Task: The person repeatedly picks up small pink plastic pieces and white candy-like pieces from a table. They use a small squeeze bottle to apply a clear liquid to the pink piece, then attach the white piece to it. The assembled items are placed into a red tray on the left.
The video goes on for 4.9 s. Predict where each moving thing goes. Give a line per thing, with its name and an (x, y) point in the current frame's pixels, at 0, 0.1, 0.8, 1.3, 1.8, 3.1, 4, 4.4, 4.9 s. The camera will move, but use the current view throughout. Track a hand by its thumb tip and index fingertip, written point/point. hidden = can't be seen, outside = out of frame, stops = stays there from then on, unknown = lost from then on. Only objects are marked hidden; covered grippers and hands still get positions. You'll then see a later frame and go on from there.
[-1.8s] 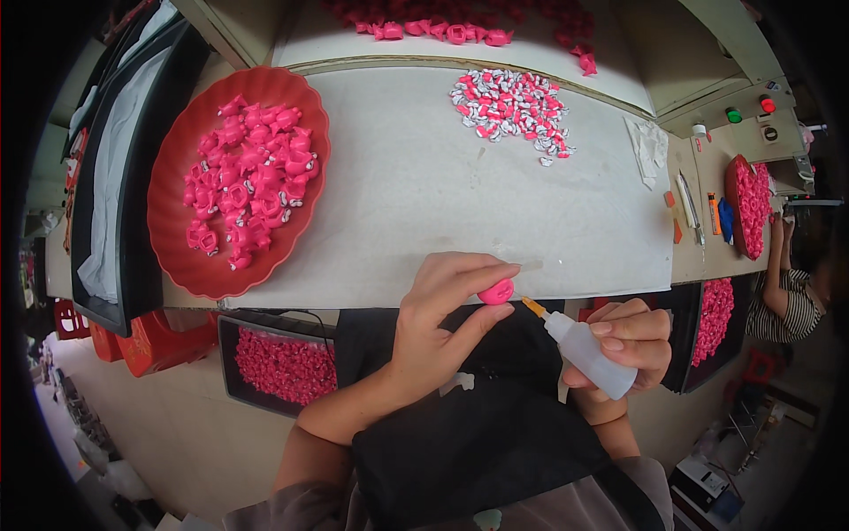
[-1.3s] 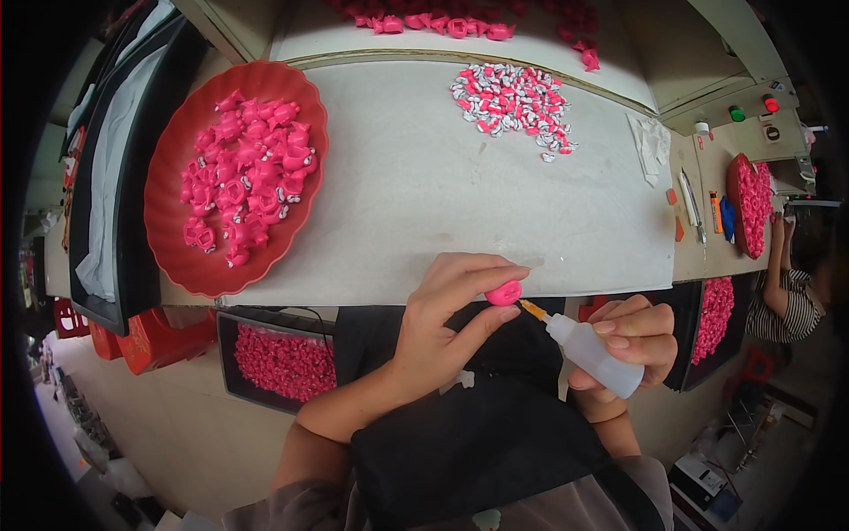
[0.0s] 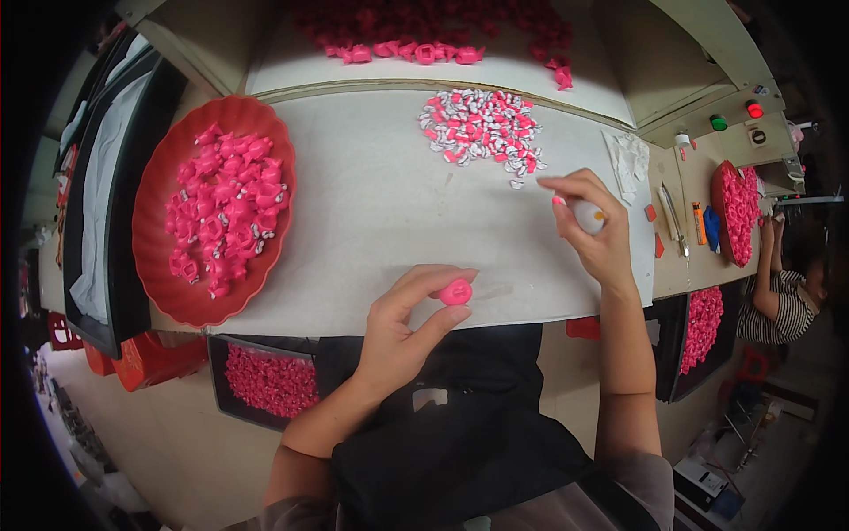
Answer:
clear squeeze bottle with orange nozzle: (588, 215) (585, 252) (517, 340) (525, 355) (517, 360) (541, 332) hidden hidden (631, 313)
pink plastic toy body: (455, 292) (456, 297) (457, 325) (473, 336) (470, 339) (439, 310) hidden hidden hidden
small white and pink piece: (558, 202) (539, 235) (463, 312) hidden hidden (450, 310) hidden hidden hidden
left hand: (461, 313)/(467, 278) (463, 319)/(467, 282) (462, 338)/(472, 310) (474, 345)/(492, 322) (466, 342)/(488, 324) (449, 328)/(449, 298) (326, 99)/(335, 57) (510, 32)/(493, 16) (525, 147)/(517, 110)
right hand: (554, 210)/(548, 192) (537, 245)/(531, 228) (464, 342)/(467, 315) (479, 349)/(466, 317) (475, 356)/(463, 323) (491, 343)/(497, 292) unknown

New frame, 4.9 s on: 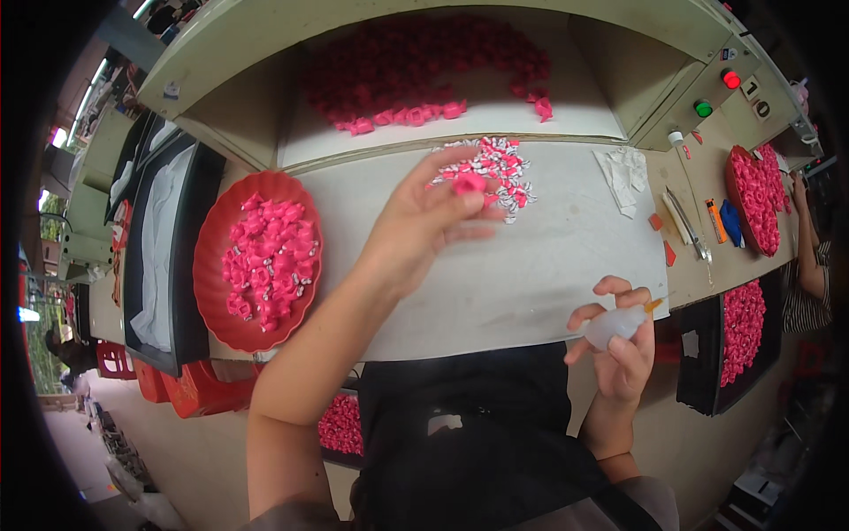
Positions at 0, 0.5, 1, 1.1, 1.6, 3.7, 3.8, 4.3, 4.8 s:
clear squeeze bottle with orange nozzle: (616, 325) (586, 328) (517, 391) (514, 387) (511, 393) (550, 285) (533, 319) (521, 344) (513, 371)
pink plastic toy body: (468, 186) (428, 328) (435, 339) (435, 339) (445, 340) (453, 331) (454, 334) (451, 339) (459, 358)
small white and pink piece: hidden hidden hidden hidden hidden (504, 297) (482, 326) (469, 334) hidden
left hand: (484, 192)/(482, 158) (449, 340)/(447, 303) (453, 356)/(454, 323) (456, 357)/(455, 324) (461, 354)/(461, 324) (470, 345)/(467, 315) (472, 349)/(469, 320) (472, 353)/(473, 325) (469, 360)/(487, 345)
right hand: (614, 339)/(618, 294) (575, 353)/(604, 305) (484, 423)/(532, 377) (480, 418)/(526, 373) (475, 422)/(518, 380) (507, 291)/(510, 278) (485, 332)/(486, 319) (474, 343)/(473, 331) (472, 372)/(459, 341)

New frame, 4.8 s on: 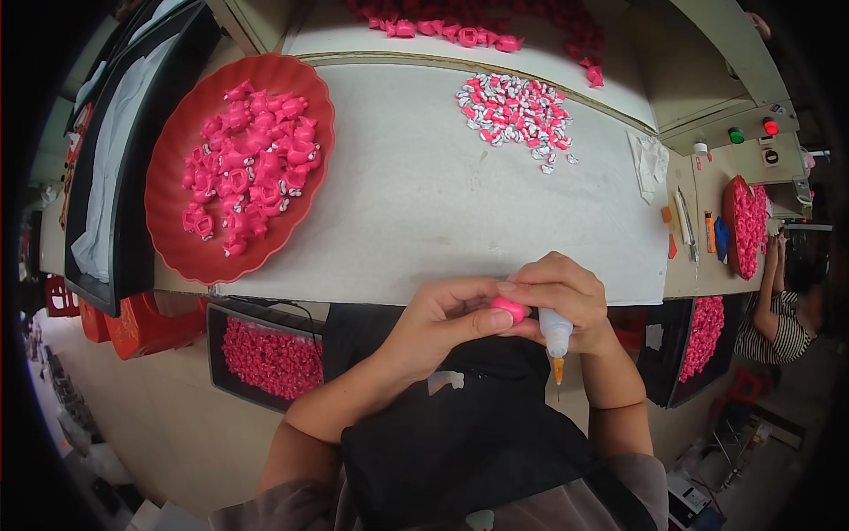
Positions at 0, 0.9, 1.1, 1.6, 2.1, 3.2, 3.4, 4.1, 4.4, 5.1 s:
clear squeeze bottle with orange nozzle: (556, 331) (543, 331) (534, 332) (527, 324) (564, 290) (634, 288) (638, 314) (573, 359) (574, 360) (626, 293)
pink plastic toy body: (508, 309) (497, 316) (488, 316) (476, 306) (464, 269) (385, 184) stops
pink plastic toy body: hidden hidden hidden hidden hidden (488, 198) (488, 283) (487, 296) (489, 296) (473, 280)
left hand: (507, 313)/(523, 297) (492, 314)/(515, 313) (484, 311)/(509, 305) (476, 319)/(487, 296) (467, 288)/(466, 244) (496, 216)/(502, 175) (491, 302)/(500, 268) (494, 315)/(501, 280) (493, 312)/(501, 280) (478, 297)/(483, 264)
right hand: (500, 327)/(503, 288) (489, 335)/(490, 295) (483, 334)/(483, 294) (473, 326)/(470, 283) (513, 289)/(528, 254) (621, 308)/(635, 272) (643, 345)/(649, 289) (528, 384)/(586, 351) (531, 391)/(587, 352) (599, 310)/(638, 278)

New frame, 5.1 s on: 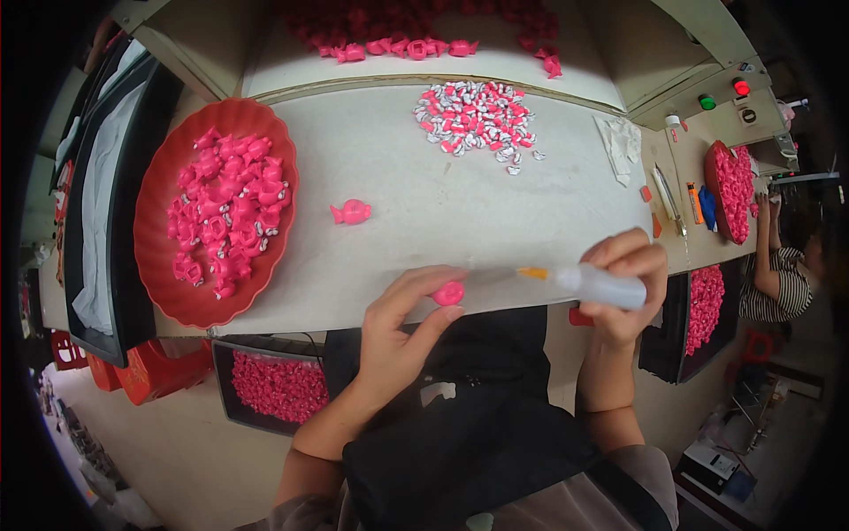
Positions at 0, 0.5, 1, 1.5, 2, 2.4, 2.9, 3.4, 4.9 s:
clear squeeze bottle with orange nozzle: (601, 287) (543, 105) (584, 174) (541, 291) (534, 334) (541, 349) (536, 354) (523, 351) (609, 286)
pink plastic toy body: (448, 293) (441, 280) (454, 286) (470, 307) (475, 315) (489, 337) (484, 338) (474, 338) (322, 188)
small white and pink piece: hidden hidden (532, 169) (486, 301) hidden hidden hidden hidden (335, 193)
left hand: (456, 309)/(456, 277) (448, 296)/(450, 262) (466, 305)/(463, 271) (484, 327)/(482, 294) (482, 320)/(497, 302) (491, 339)/(507, 318) (486, 342)/(504, 325) (474, 340)/(493, 321) (478, 288)/(483, 255)
right hand: (575, 308)/(612, 270) (522, 112)/(527, 101) (532, 178)/(536, 165) (490, 313)/(493, 299) (488, 329)/(485, 301) (497, 348)/(487, 316) (494, 348)/(484, 321) (485, 350)/(479, 323) (599, 315)/(619, 268)

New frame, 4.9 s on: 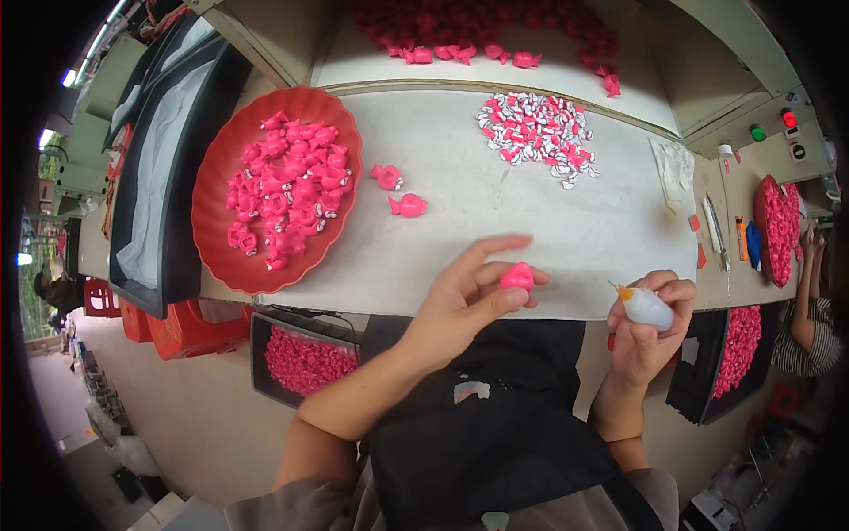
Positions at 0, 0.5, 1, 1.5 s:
clear squeeze bottle with orange nozzle: (646, 307) (595, 373) (587, 375) (589, 376)
pink plastic toy body: (517, 277) (509, 307) (512, 310) (517, 313)
left hand: (523, 290)/(532, 260) (513, 327)/(519, 294) (515, 328)/(525, 297) (516, 331)/(529, 301)
right hand: (633, 333)/(658, 290) (550, 406)/(613, 366) (541, 404)/(600, 367) (542, 404)/(600, 367)

